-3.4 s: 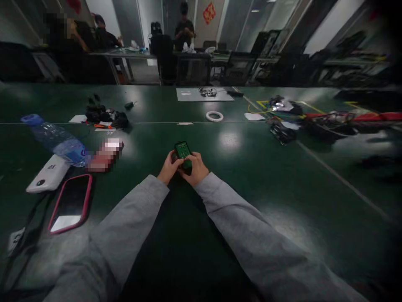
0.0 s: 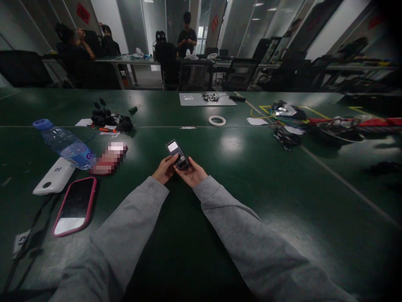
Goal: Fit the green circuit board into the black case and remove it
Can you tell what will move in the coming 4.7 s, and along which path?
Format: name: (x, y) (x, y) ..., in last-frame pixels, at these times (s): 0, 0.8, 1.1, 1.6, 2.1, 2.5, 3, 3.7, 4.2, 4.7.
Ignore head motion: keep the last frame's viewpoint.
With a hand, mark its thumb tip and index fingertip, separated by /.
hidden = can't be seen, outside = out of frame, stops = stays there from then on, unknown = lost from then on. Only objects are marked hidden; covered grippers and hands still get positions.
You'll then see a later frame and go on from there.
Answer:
left hand: (178, 154)/(181, 155) (181, 160)/(177, 152) (183, 163)/(178, 153) stops
right hand: (187, 157)/(181, 159) (191, 155)/(187, 157) (188, 159)/(189, 154) (189, 160)/(191, 156) (189, 159)/(193, 157) stops

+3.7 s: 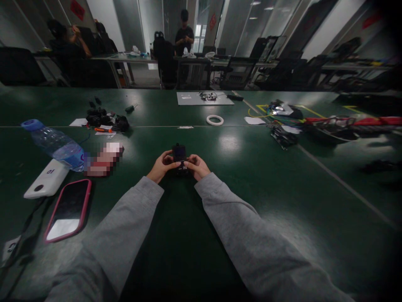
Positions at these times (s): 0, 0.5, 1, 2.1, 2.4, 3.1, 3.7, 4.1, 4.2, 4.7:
left hand: (179, 164)/(174, 153) (178, 165)/(175, 153) (179, 164)/(175, 153) (179, 165)/(174, 153) (179, 166)/(174, 153) (179, 166)/(174, 153) (179, 164)/(174, 152) (178, 158)/(171, 150) (179, 157)/(173, 150) (167, 150)/(176, 151)
right hand: (186, 163)/(191, 159) (187, 163)/(192, 159) (186, 163)/(191, 159) (186, 164)/(190, 159) (185, 164)/(190, 158) (186, 164)/(191, 159) (185, 162)/(190, 158) (175, 170)/(184, 150) (175, 170)/(186, 150) (173, 171)/(183, 153)

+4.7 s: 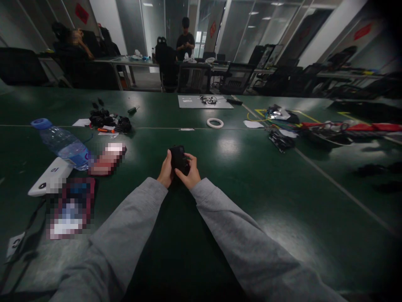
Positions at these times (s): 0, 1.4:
left hand: (170, 150)/(178, 151) (159, 149)/(175, 149)
right hand: (176, 170)/(185, 153) (184, 162)/(192, 150)

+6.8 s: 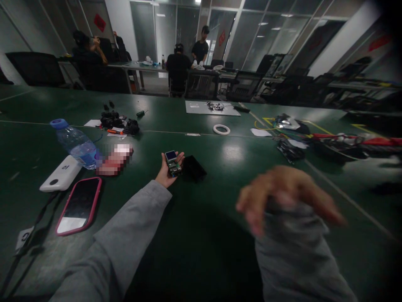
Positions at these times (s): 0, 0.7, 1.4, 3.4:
black case: (194, 168) (198, 152) (197, 159) hidden
right hand: (240, 172)/(221, 165) (201, 162)/(204, 149) (198, 166)/(203, 155) unknown

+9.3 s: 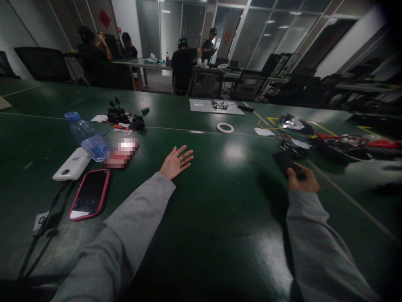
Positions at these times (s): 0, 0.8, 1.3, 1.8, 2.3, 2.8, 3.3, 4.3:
left hand: (176, 147)/(186, 146) (194, 164)/(189, 154) (194, 165)/(190, 155) (194, 166)/(190, 156) (194, 167)/(190, 156) (194, 164)/(191, 155) (193, 163)/(189, 154) (192, 161)/(191, 153)

